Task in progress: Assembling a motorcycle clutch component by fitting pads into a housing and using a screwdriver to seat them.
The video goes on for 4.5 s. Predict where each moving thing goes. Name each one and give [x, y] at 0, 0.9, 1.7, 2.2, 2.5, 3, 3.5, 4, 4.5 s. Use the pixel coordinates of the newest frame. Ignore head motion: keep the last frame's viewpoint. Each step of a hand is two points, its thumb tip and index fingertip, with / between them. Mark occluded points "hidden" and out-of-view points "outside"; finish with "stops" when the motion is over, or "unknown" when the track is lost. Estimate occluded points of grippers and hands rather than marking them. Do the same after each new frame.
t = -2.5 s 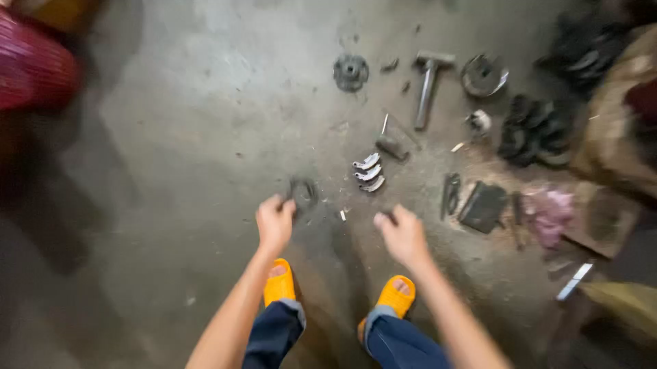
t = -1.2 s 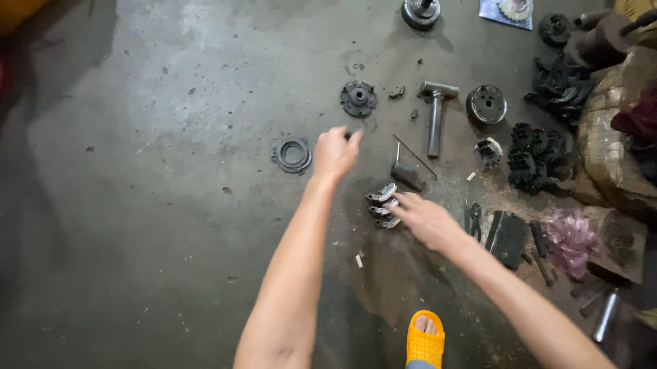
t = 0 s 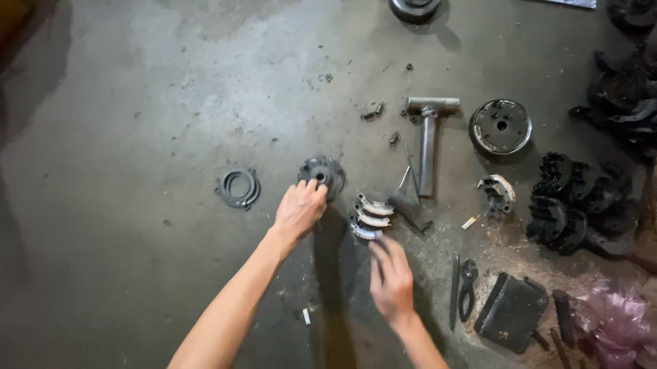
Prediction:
round black clutch hub plate: [321, 177] [297, 204] [308, 204] [307, 210] [302, 208] [306, 203] [310, 194] [319, 194] [316, 201]
curved clutch shoe pad: [365, 231] [340, 232] [322, 227] [300, 248] [300, 248] [298, 245] [289, 215] [279, 184] [275, 187]
curved clutch shoe pad: [373, 218] [368, 216] [366, 229] [360, 221] [357, 216] [320, 217] [307, 227] [302, 242] [302, 242]
curved clutch shoe pad: [375, 206] [352, 207] [356, 221] [356, 221] [356, 221] [356, 221] [356, 221] [350, 213] [337, 204]
left hand: [319, 196]/[317, 194] [269, 228]/[268, 217] [295, 222]/[289, 221] [290, 202]/[288, 197] [291, 218]/[285, 202] [302, 232]/[286, 225] [285, 193]/[276, 187] [315, 212]/[317, 200] [316, 201]/[317, 195]
right hand: [372, 258]/[371, 244] [345, 238]/[352, 208] [323, 238]/[326, 211] [343, 220]/[344, 208] [359, 224]/[362, 199] [322, 222]/[326, 200] [314, 239]/[313, 211] [357, 227]/[358, 193] [344, 221]/[339, 189]

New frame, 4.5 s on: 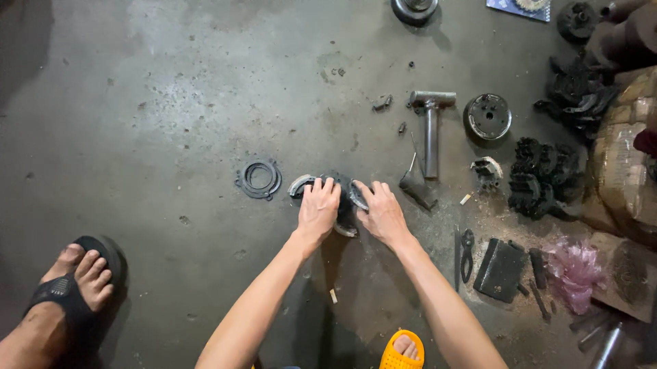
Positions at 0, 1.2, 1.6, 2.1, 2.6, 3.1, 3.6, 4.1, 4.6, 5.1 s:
curved clutch shoe pad: [300, 184] [312, 175] [310, 175] [308, 178] [309, 177] [309, 178] [308, 179] hidden hidden hidden
curved clutch shoe pad: [346, 230] [346, 230] [346, 230] [346, 230] [346, 230] [346, 230] [346, 230] [369, 204] [368, 204] [362, 206]
curved clutch shoe pad: [358, 196] [368, 211] [368, 211] [368, 211] [368, 211] [361, 204] [348, 185] [339, 177] stops
left hand: [335, 195]/[336, 189] [335, 210]/[340, 192] [335, 206]/[340, 190] [331, 204]/[338, 193] [332, 204]/[338, 193] [332, 204]/[339, 193] [335, 202]/[340, 192] [346, 206]/[326, 170] [344, 206]/[327, 170] [343, 206]/[322, 174]
right hand: [362, 211]/[356, 182] [422, 120]/[428, 117] [359, 180]/[363, 172] [350, 191]/[355, 183] [346, 189]/[350, 186] [355, 213]/[353, 172] [379, 190]/[383, 170] [434, 135]/[430, 125] [418, 110]/[423, 104] [359, 184]/[359, 174]

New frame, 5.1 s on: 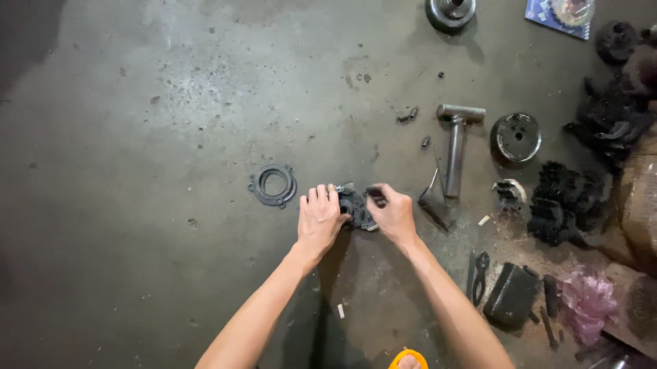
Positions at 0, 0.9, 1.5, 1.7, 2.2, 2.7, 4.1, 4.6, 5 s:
curved clutch shoe pad: hidden hidden hidden hidden hidden [354, 249] [368, 237] stops
curved clutch shoe pad: [370, 223] [367, 224] [376, 220] [364, 206] [363, 206] [347, 197] [345, 190] stops
curved clutch shoe pad: [344, 190] [344, 191] [344, 190] [343, 189] hidden hidden [339, 233] stops
left hand: [348, 220]/[330, 186] [346, 221]/[330, 187] [348, 219]/[331, 186] [349, 220]/[331, 187] [348, 221]/[332, 187] [324, 225]/[339, 195] [328, 220]/[338, 189] [332, 216]/[337, 187] [331, 215]/[336, 188]
right hand: [368, 200]/[369, 189] [359, 210]/[362, 200] [386, 217]/[403, 205] [390, 203]/[409, 184] [374, 211]/[374, 195] [439, 169]/[439, 159] [368, 212]/[369, 205] [362, 217]/[365, 205] [363, 215]/[365, 209]

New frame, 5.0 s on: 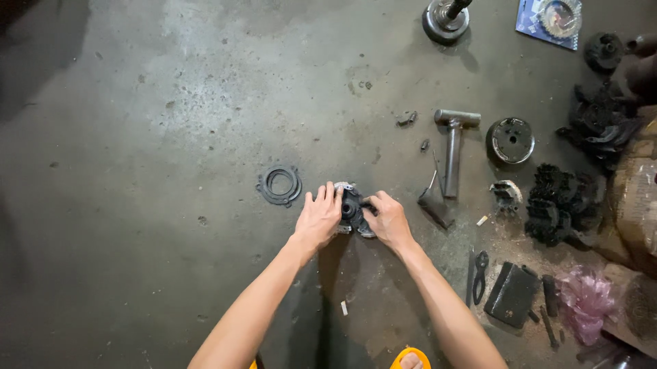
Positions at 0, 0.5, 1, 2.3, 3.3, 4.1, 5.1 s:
round black clutch hub plate: [348, 209] [348, 208] [348, 206] [347, 206] [343, 204] [362, 216] [363, 232]
curved clutch shoe pad: [365, 232] [365, 231] [366, 229] [365, 229] [361, 204] [367, 215] hidden
left hand: [333, 212]/[338, 186] [332, 212]/[338, 185] [331, 211]/[338, 183] [333, 210]/[337, 182] [336, 233]/[336, 178] [374, 254]/[349, 181] [363, 269]/[376, 201]
right hand: [363, 212]/[365, 205] [364, 211]/[367, 210] [367, 210]/[367, 195] [361, 209]/[365, 202] [376, 204]/[378, 189] [369, 235]/[373, 190] [398, 195]/[366, 189]

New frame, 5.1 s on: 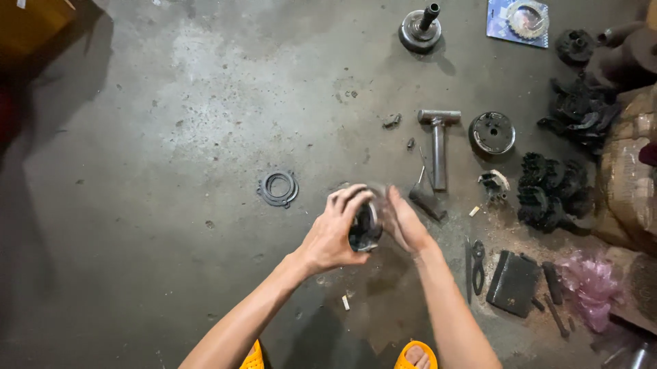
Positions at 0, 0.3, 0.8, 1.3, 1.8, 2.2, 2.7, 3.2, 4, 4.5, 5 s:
round black clutch hub plate: [361, 219] [363, 216] [362, 213] [369, 227] [365, 213] [344, 200] [346, 200] [350, 201] [343, 197] stops
black pliers: [477, 268] [477, 268] [477, 268] [477, 268] [477, 268] [477, 268] [477, 268] [477, 268] [497, 250] [514, 234] [391, 225]
small dark spring: [410, 144] [410, 144] [410, 144] [410, 144] [410, 144] [410, 144] [410, 144] [422, 134] hidden hidden hidden
left hand: [365, 255]/[370, 190] [379, 252]/[353, 173] [373, 243]/[358, 184] [362, 259]/[380, 198] [372, 245]/[364, 182] [342, 231]/[358, 183] [340, 222]/[336, 180] [339, 224]/[339, 185] [345, 190]/[341, 183] [325, 191]/[331, 182] [331, 196]/[326, 186]
right hand: [395, 188]/[367, 187] [370, 237]/[365, 190] [363, 235]/[366, 187] [387, 204]/[373, 205] [367, 235]/[373, 186] [387, 207]/[394, 192] [402, 200]/[403, 195] [415, 147]/[425, 138] [475, 217]/[487, 215] [526, 219]/[539, 213] [377, 236]/[390, 230]

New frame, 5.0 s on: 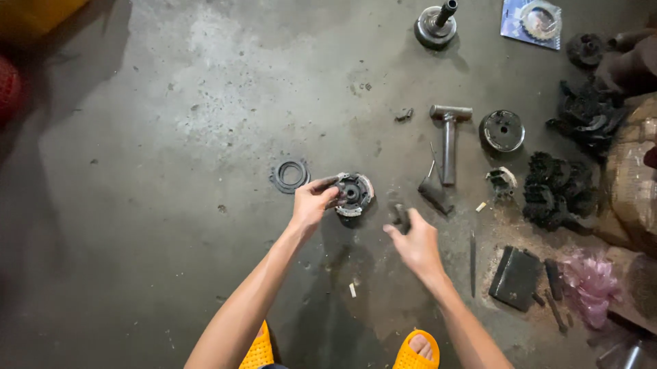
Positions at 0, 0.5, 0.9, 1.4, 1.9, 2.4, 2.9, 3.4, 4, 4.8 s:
black pliers: [400, 219] [372, 215] [362, 217] [404, 202] [368, 214] [360, 217] [361, 218] [362, 217] [359, 220] [358, 222]
left hand: [340, 189]/[335, 179] [341, 185]/[336, 176] [345, 188]/[342, 179] [341, 183]/[337, 176] [339, 184]/[336, 178] [345, 190]/[344, 183] [345, 200]/[355, 198] [348, 199]/[357, 197] [349, 197]/[357, 199] [337, 195]/[349, 191]
right hand: [385, 230]/[398, 224] [370, 216]/[365, 241] [368, 234]/[358, 239] [383, 209]/[389, 227] [365, 224]/[360, 243] [362, 227]/[367, 245] [363, 228]/[372, 248] [362, 226]/[368, 243] [354, 234]/[357, 242] [360, 233]/[364, 250]

